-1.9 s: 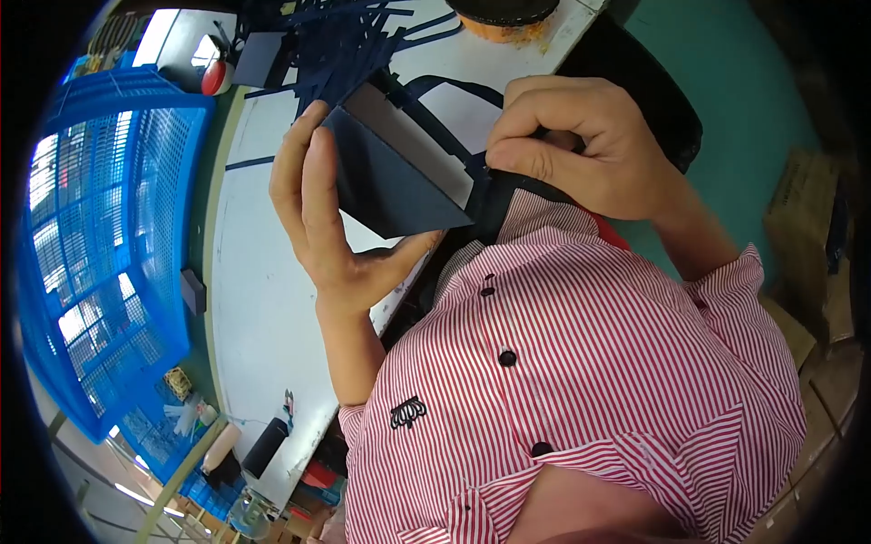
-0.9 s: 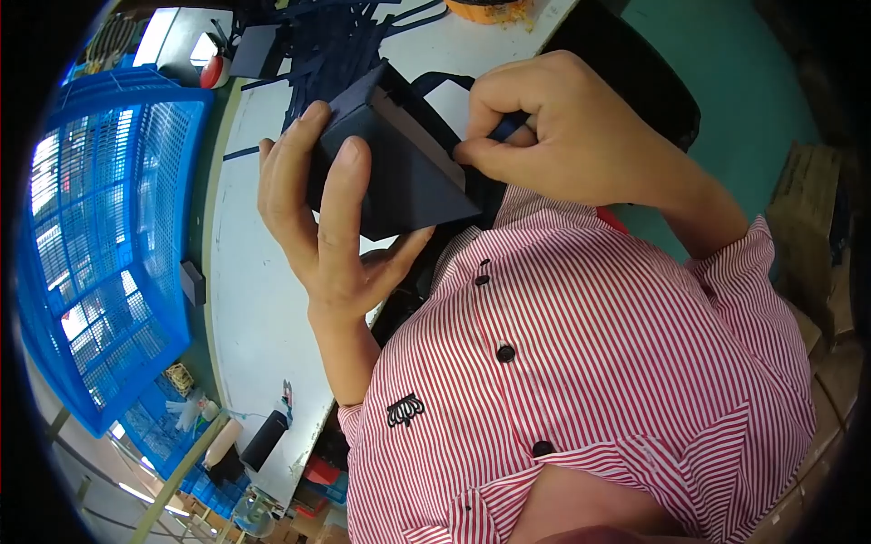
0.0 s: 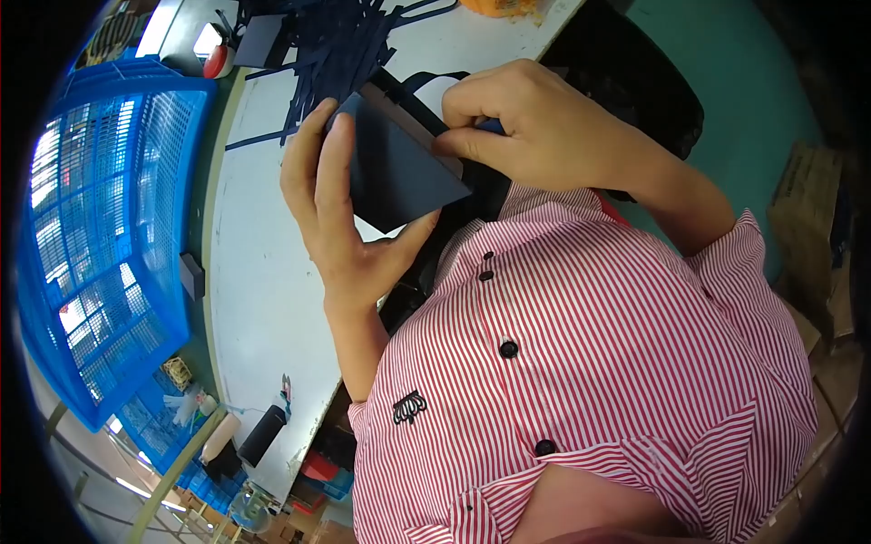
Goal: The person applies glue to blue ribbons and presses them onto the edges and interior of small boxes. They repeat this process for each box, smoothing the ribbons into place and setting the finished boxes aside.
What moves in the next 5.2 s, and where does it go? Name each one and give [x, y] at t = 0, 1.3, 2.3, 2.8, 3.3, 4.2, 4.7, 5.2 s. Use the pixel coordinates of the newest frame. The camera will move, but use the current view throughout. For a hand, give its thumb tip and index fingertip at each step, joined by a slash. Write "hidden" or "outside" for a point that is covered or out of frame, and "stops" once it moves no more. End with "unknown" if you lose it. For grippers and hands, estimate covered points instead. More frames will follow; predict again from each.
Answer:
small navy box: [400, 152] [404, 156] [399, 154] [399, 156] [370, 170] [432, 250] [458, 260] [460, 255]
blue ribbon: [442, 78] [465, 87] [464, 84] [424, 88] [377, 97] [404, 199] [419, 230] [422, 228]
left hand: [436, 195]/[337, 111] [444, 209]/[325, 120] [441, 203]/[325, 117] [441, 198]/[343, 111] [444, 187]/[277, 170] [432, 299]/[424, 210] [463, 307]/[444, 225] [459, 305]/[443, 232]
right hand: [446, 145]/[472, 142] [485, 50]/[480, 81] [498, 63]/[499, 95] [440, 147]/[458, 134] [428, 141]/[412, 150] [395, 125]/[406, 135] [471, 235]/[476, 186] [505, 201]/[504, 180]

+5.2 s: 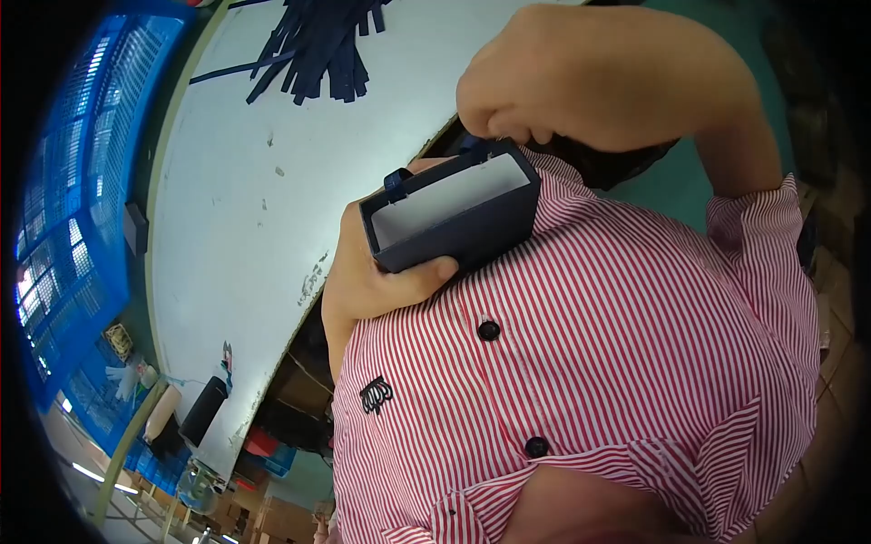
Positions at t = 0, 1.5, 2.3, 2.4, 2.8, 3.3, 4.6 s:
small navy box: [452, 211] [387, 166] [381, 222] [364, 215] [296, 166] [381, 145] [447, 99]
blue ribbon: [435, 160] [342, 114] [336, 218] [325, 219] [334, 200] [350, 169] [410, 127]
blue ribbon: [248, 67] [248, 67] [248, 67] [245, 67] [252, 63] hidden outside
left hand: [448, 268]/[431, 184] [399, 234]/[297, 132] [380, 300]/[399, 156] [373, 281]/[371, 152] [334, 209]/[262, 99] [408, 228]/[368, 60] [464, 155]/[429, 25]
right hand: [550, 142]/[548, 121] [441, 169]/[445, 116] [290, 92]/[286, 67] [289, 96]/[292, 67] [237, 64]/[266, 65] [369, 1]/[327, 3] outside

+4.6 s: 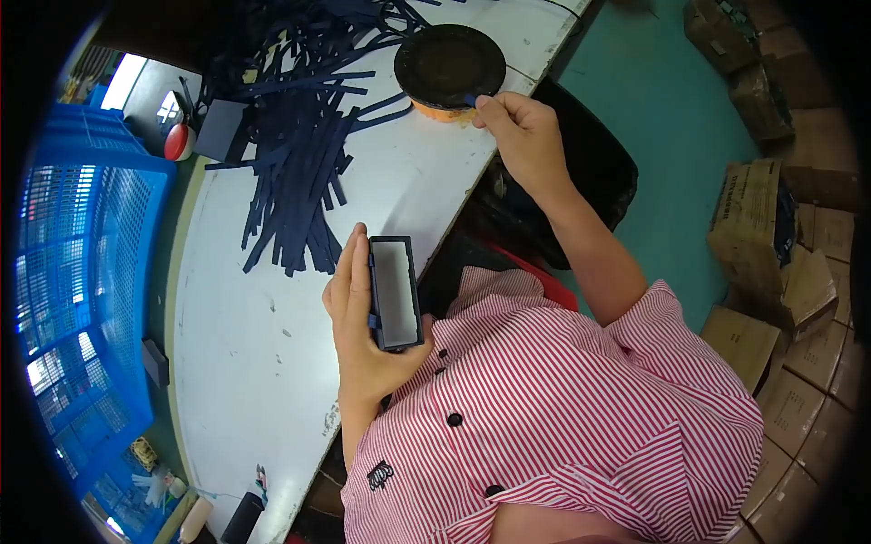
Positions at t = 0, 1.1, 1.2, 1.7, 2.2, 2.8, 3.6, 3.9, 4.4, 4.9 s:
small navy box: [395, 292] [390, 279] [389, 278] [372, 269] [358, 284] [355, 300] [360, 295] [353, 302] [346, 300] [329, 288]
blue ribbon: [374, 321] [370, 306] [369, 305] [357, 303] [363, 327] [367, 344] [375, 331] [368, 344] [345, 335] [326, 318]
blue ribbon: [471, 101] [471, 101] [480, 103] [478, 107] [396, 233] [409, 238] [388, 227] [358, 265] [390, 254] [374, 261]
left hand: [418, 326]/[368, 237] [420, 316]/[364, 226] [424, 315]/[360, 227] [450, 312]/[334, 222] [417, 295]/[298, 243] [397, 296]/[295, 265] [380, 292]/[322, 257] [384, 298]/[312, 268] [388, 310]/[296, 258] [378, 302]/[291, 245]
right hand: [479, 100]/[476, 123] [477, 104]/[481, 125] [482, 98]/[484, 120] [484, 109]/[490, 129] [413, 235]/[410, 230] [357, 266]/[371, 251] [353, 260]/[367, 241] [351, 267]/[371, 266] [372, 226]/[361, 227] [433, 265]/[400, 278]

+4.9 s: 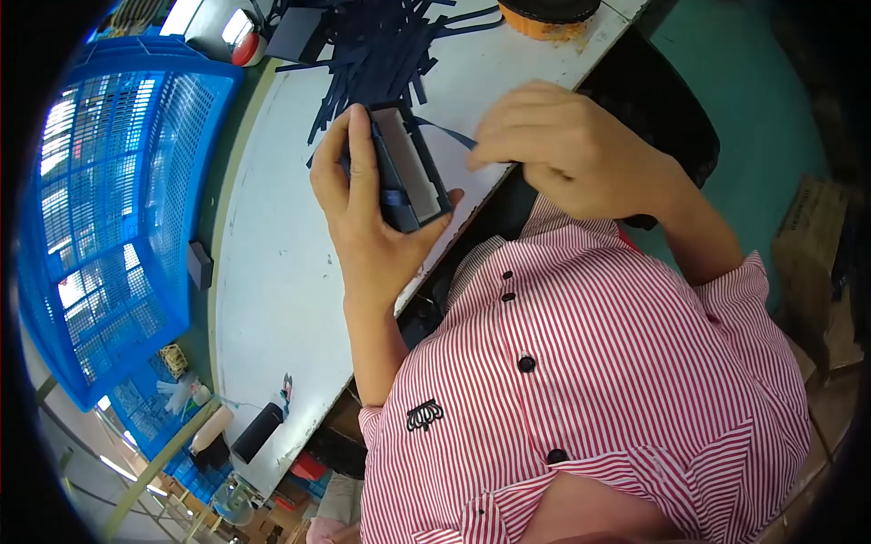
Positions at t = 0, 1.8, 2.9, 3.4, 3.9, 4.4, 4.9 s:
small navy box: [403, 166] hidden [500, 104] [430, 111] [425, 129] [419, 140] [307, 243]
blue ribbon: [393, 199] hidden [494, 133] [443, 170] [453, 202] [428, 190] [317, 264]
blue ribbon: [460, 137] [584, 101] [577, 78] [505, 75] [502, 88] [490, 90] [381, 185]
right hand: [524, 158]/[485, 164] [604, 26]/[602, 48] [601, 69]/[595, 77] [497, 147]/[506, 138] [483, 162]/[495, 152] [465, 161]/[467, 154] [474, 163]/[437, 155]

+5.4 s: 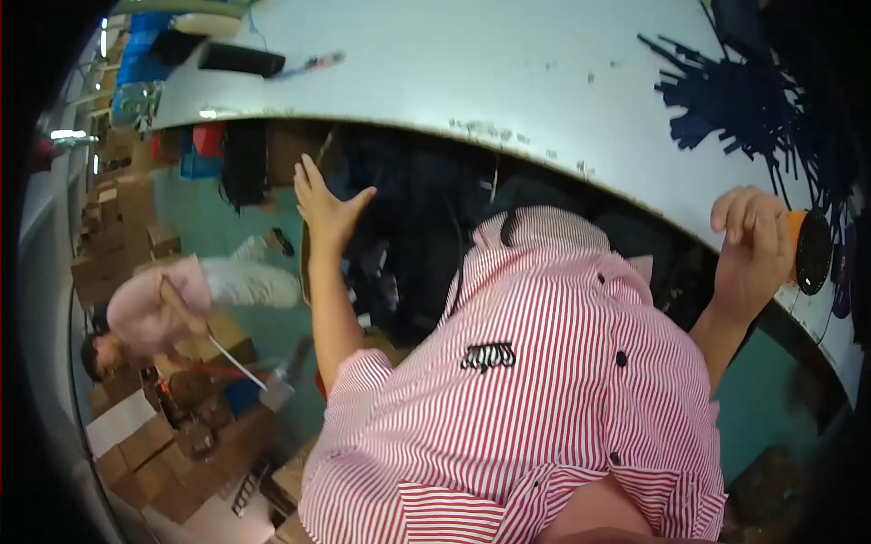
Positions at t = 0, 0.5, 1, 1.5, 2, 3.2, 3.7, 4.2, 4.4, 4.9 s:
small navy box: outside outside outside [574, 46] [574, 54] stops
blue ribbon: hidden hidden hidden hidden [764, 141] [829, 321] [807, 308] [804, 292] stops
left hand: [368, 184]/[309, 149] outside outside [562, 85]/[567, 33] [744, 166]/[763, 130] [727, 164]/[741, 163] [729, 205]/[746, 211] [722, 204]/[739, 210] [720, 200]/[737, 205] [674, 113]/[698, 106]
right hand: [760, 202]/[746, 230] [713, 205]/[719, 175] [721, 121]/[718, 98] [725, 120]/[728, 119] [763, 156]/[769, 154] [821, 333]/[815, 320] [804, 317]/[794, 311] [806, 300]/[795, 295] stops

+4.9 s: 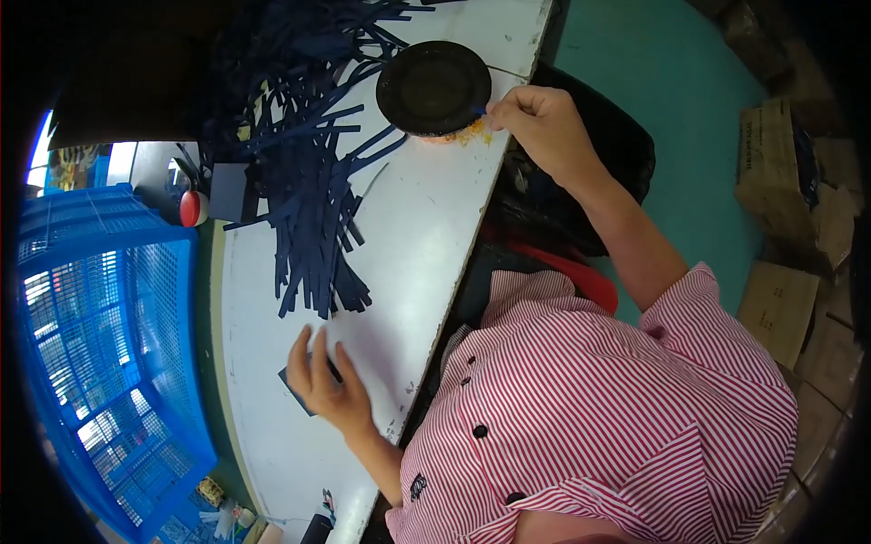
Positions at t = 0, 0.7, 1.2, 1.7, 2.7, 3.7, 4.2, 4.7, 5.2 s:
small navy box: [308, 382] [319, 378] [318, 374] [362, 325] [403, 323] [417, 312] [405, 309] [394, 303] [446, 281]
blue ribbon: [483, 112] [489, 108] [490, 114] [505, 137] [447, 262] [440, 256] [432, 262] [503, 277] [518, 148]
left hand: [336, 348]/[320, 331] [363, 396]/[286, 354] [354, 389]/[277, 357] [423, 350]/[287, 314] [451, 348]/[340, 309] [450, 345]/[370, 285] [461, 346]/[351, 278] [442, 334]/[345, 275] [480, 320]/[406, 242]
right hand: [489, 106]/[491, 119] [495, 107]/[497, 122] [498, 117]/[502, 130] [513, 141]/[516, 154] [409, 296]/[416, 285] [407, 278]/[433, 272] [467, 274]/[440, 266] [589, 282]/[550, 299] [513, 136]/[501, 153]

